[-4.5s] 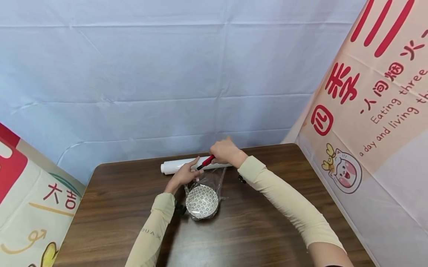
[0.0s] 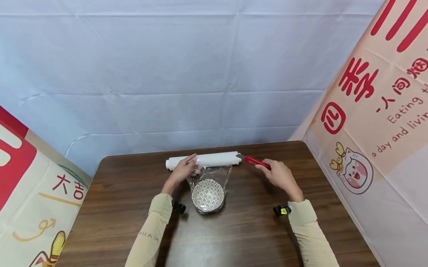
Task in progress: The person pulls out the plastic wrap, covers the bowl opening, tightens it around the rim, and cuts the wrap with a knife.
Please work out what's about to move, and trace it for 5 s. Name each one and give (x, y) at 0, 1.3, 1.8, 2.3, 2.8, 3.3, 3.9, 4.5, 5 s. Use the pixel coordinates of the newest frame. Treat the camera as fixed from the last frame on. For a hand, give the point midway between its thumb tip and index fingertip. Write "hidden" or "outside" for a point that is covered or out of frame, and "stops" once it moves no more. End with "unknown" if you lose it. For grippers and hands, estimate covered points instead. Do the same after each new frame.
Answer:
red utility knife: (258, 163) (259, 176) (263, 182) (267, 187) (271, 188) (272, 188) (274, 192) stops
white plastic wrap roll: (203, 160) (202, 150) stops
left hand: (202, 156) (190, 178) (196, 192) (200, 197) (201, 198) (202, 200) (190, 180) (195, 171) (182, 170)
right hand: (263, 168) (262, 181) (268, 185) (273, 191) (279, 191) (281, 191) (252, 174) (230, 163) (236, 161)

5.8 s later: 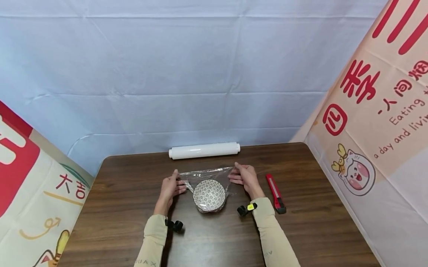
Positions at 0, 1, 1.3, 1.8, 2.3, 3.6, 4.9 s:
clear plastic wrap sheet: (208, 182) (208, 181) (208, 183) (209, 185) (209, 191) (209, 192) (209, 195)
left hand: (184, 173) (206, 176) (210, 180) (209, 178) (207, 182) (206, 184) (208, 185)
right hand: (240, 165) (219, 176) (216, 179) (217, 178) (218, 179) (220, 183) (218, 185)

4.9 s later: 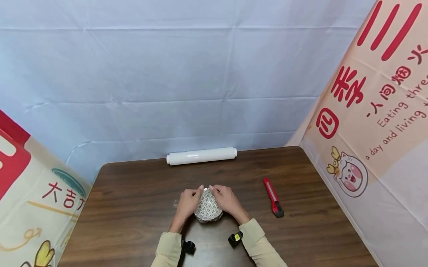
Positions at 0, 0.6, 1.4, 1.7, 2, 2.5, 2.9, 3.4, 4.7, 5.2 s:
patterned ceramic bowl: (207, 204) (207, 206) (208, 206) (207, 196) (207, 192) (207, 192) (204, 196) (202, 195) (206, 196) (207, 197)
clear plastic wrap sheet: (207, 202) (207, 204) (208, 204) (207, 194) (207, 191) (207, 191) (204, 195) (202, 194) (206, 195) (207, 196)
left hand: (207, 192) (199, 202) (198, 206) (199, 196) (200, 194) (199, 193) (192, 192) (196, 191) (200, 192) (202, 193)
right hand: (216, 191) (226, 197) (225, 200) (225, 191) (224, 189) (224, 188) (222, 192) (219, 193) (219, 191) (223, 191)

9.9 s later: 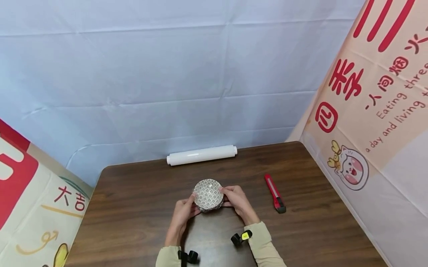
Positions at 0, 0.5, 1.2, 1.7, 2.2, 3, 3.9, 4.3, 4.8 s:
left hand: (203, 196) (202, 196) (198, 195) (196, 190) (200, 187) (201, 187) (197, 184) (200, 190) (200, 191)
right hand: (223, 191) (223, 190) (224, 186) (221, 187) (222, 185) (211, 180) (215, 177) (216, 178) (217, 183)

